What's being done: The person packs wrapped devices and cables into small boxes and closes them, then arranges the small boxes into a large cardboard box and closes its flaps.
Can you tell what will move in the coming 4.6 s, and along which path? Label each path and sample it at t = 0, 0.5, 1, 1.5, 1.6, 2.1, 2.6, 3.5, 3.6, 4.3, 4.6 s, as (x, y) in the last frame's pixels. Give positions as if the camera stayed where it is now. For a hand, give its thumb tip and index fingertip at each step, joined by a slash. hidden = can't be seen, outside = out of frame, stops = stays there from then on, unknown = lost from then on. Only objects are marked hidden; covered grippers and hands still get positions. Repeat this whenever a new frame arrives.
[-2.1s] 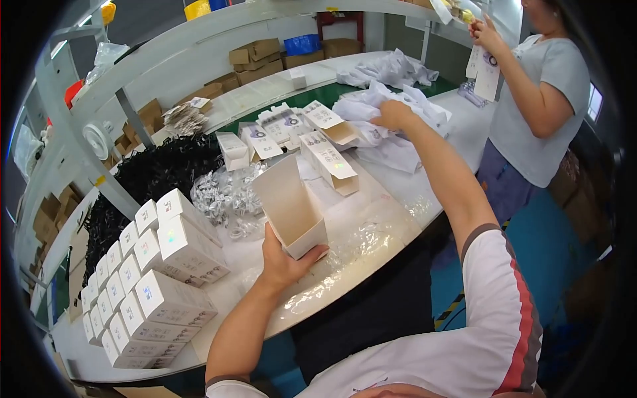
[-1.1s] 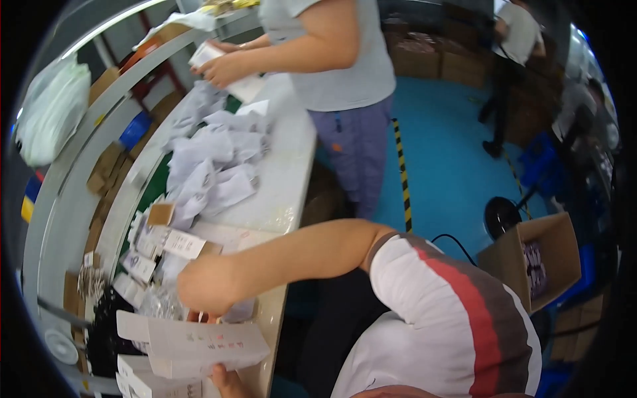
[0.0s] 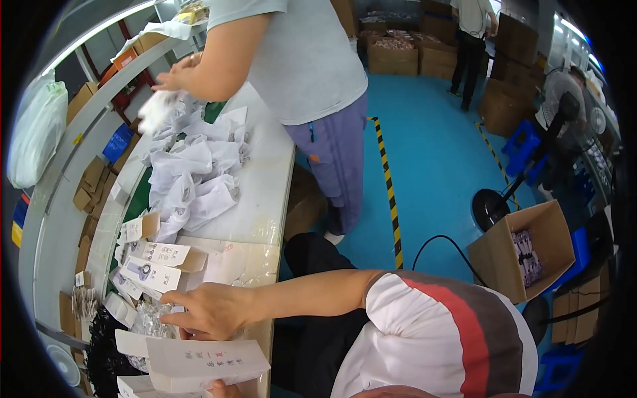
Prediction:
small white product box: hidden hidden hidden (212, 357) (205, 355) (170, 354) (179, 329) (180, 329) (182, 330) (199, 315) (198, 300)
device in white wrapping: hidden hidden (218, 328) (187, 327) (198, 321) (191, 300) (149, 270) (151, 340) (165, 340) (209, 308) (189, 285)
right hand: (194, 334)/(166, 316) (198, 331)/(179, 331) (172, 319)/(173, 319) (194, 343)/(177, 315) (199, 347)/(174, 312) (185, 313)/(167, 287) (114, 251)/(109, 218) (162, 359)/(129, 352) (174, 358)/(147, 350) (236, 340)/(205, 319) (226, 327)/(205, 299)

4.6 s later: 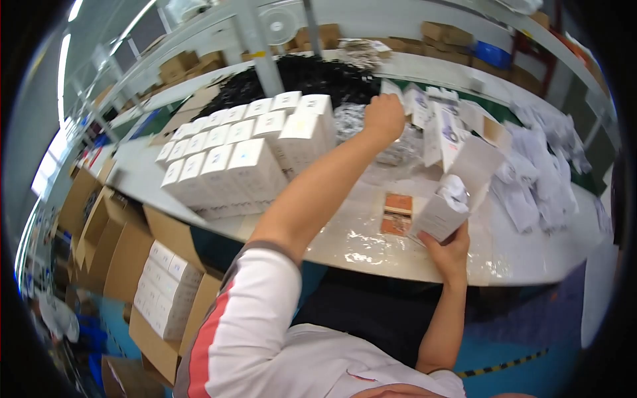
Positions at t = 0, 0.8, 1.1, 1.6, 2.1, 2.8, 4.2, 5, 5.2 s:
small white product box: (445, 204) (444, 206) (434, 202) (436, 217) (435, 212) (459, 218) (448, 219) (446, 210) (445, 209)
device in white wrapping: (453, 191) (448, 193) (434, 194) (451, 205) (441, 200) hidden hidden hidden hidden
small bagged cable: hidden hidden (446, 112) (478, 204) hidden hidden hidden hidden hidden
left hand: (394, 111)/(392, 104) (386, 96)/(384, 94) (448, 117)/(460, 90) (483, 189)/(491, 182) (457, 203)/(477, 182) (447, 193)/(438, 131) (450, 222)/(458, 194) (456, 234)/(455, 191) (452, 235)/(452, 192)
right hand: (419, 234)/(445, 211) (419, 237)/(446, 208) (421, 239)/(451, 209) (418, 240)/(447, 209) (417, 240)/(446, 211) (436, 237)/(455, 216) (454, 230)/(461, 203) (454, 220)/(451, 201) (443, 229)/(443, 200)

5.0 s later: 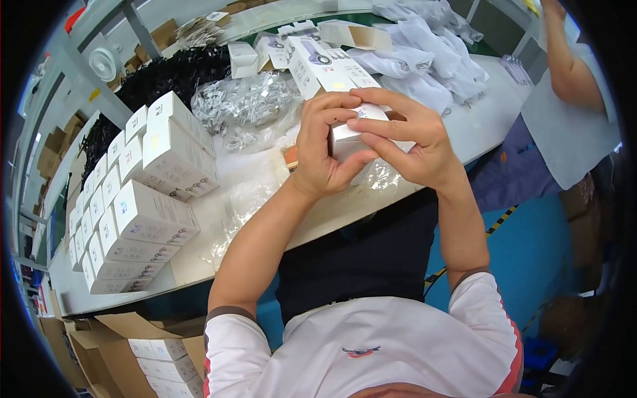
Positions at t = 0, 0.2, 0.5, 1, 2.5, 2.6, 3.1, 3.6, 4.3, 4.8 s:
small white product box: (353, 137) (351, 137) (350, 136) (354, 134) outside outside outside outside outside outside
left hand: (378, 156)/(353, 112) (375, 160)/(349, 115) (375, 159)/(351, 113) (370, 161)/(352, 115) (234, 397)/outside (233, 396)/outside outside outside outside outside
right hand: (368, 143)/(353, 126) (361, 158)/(343, 129) (368, 153)/(357, 120) (358, 159)/(368, 125) outside outside outside outside outside (152, 257)/(121, 229)

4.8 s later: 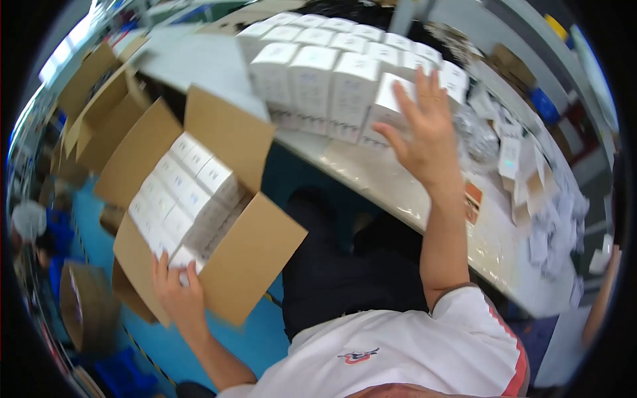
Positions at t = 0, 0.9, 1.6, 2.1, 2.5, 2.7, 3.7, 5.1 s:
small white product box: (388, 107) (173, 226) (203, 246) stops
small white product box: (351, 96) (351, 96) (351, 96) (351, 96) (349, 95) (349, 126) (215, 223) (216, 219)
small white product box: (312, 86) (312, 86) (312, 86) (312, 86) (312, 86) (312, 86) (312, 86) (195, 178)
left hand: (189, 265)/(181, 267) (189, 268)/(180, 254) (190, 269)/(181, 254) (199, 263)/(192, 240) (199, 259)/(192, 242) (198, 257)/(191, 243) (199, 260)/(190, 246) (235, 247)/(211, 231)
right hand: (377, 126)/(395, 86) (174, 259)/(142, 207) (212, 263)/(203, 249) (276, 172)/(264, 149) (346, 113)/(343, 77) (365, 130)/(353, 92) (225, 244)/(207, 218) (220, 179)/(174, 149)

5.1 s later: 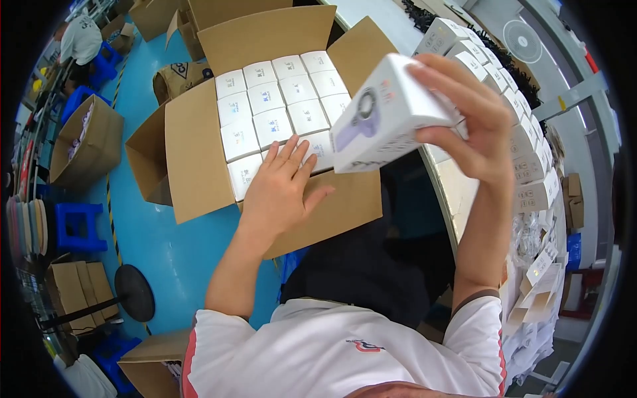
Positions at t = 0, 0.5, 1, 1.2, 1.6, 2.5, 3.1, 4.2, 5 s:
small white product box: (393, 111) (358, 118) (331, 134) (221, 177) stops
large cardboard box: (287, 121) (287, 121) (287, 121) (282, 127) (266, 123) (268, 127) (247, 113) (265, 121) (299, 120)
left hand: (326, 190)/(311, 159) (323, 188)/(311, 158) (316, 266)/(332, 214) (284, 248)/(314, 216) (259, 134)/(241, 106) (259, 130)/(240, 121) (176, 117)/(173, 113) (186, 134)/(188, 130) (180, 256)/(196, 237)
right hand: (422, 135)/(418, 75) (374, 119)/(354, 89) (344, 176)/(352, 161) (391, 161)/(379, 147) (429, 179)/(429, 165) (351, 165)/(358, 141) (289, 202)/(318, 167) (305, 201)/(320, 167) (414, 131)/(427, 106)

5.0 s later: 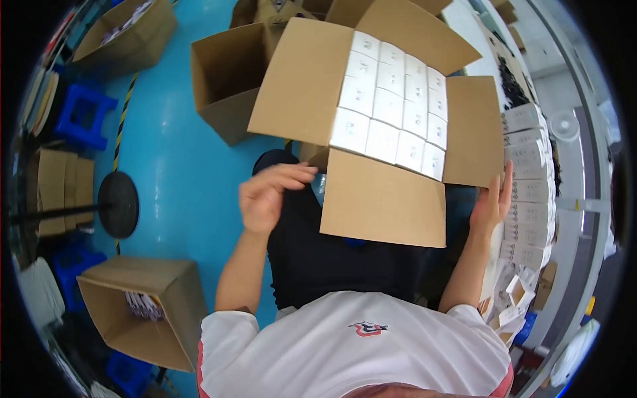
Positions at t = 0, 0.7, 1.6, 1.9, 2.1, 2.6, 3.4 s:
large cardboard box: (388, 109) (397, 118) (401, 120) (396, 109) (391, 103) (385, 101) (400, 113)
left hand: (275, 192)/(299, 177) (317, 176)/(366, 164) (303, 162)/(319, 125) (349, 133)/(348, 107) (372, 157)/(375, 129) (339, 184)/(342, 173) (395, 167)/(397, 120)
right hand: (494, 175)/(505, 162) (421, 164)/(418, 139) (458, 204)/(463, 183) (439, 159)/(464, 136) (445, 109)/(475, 80) (387, 96)/(405, 78) (493, 193)/(495, 177)

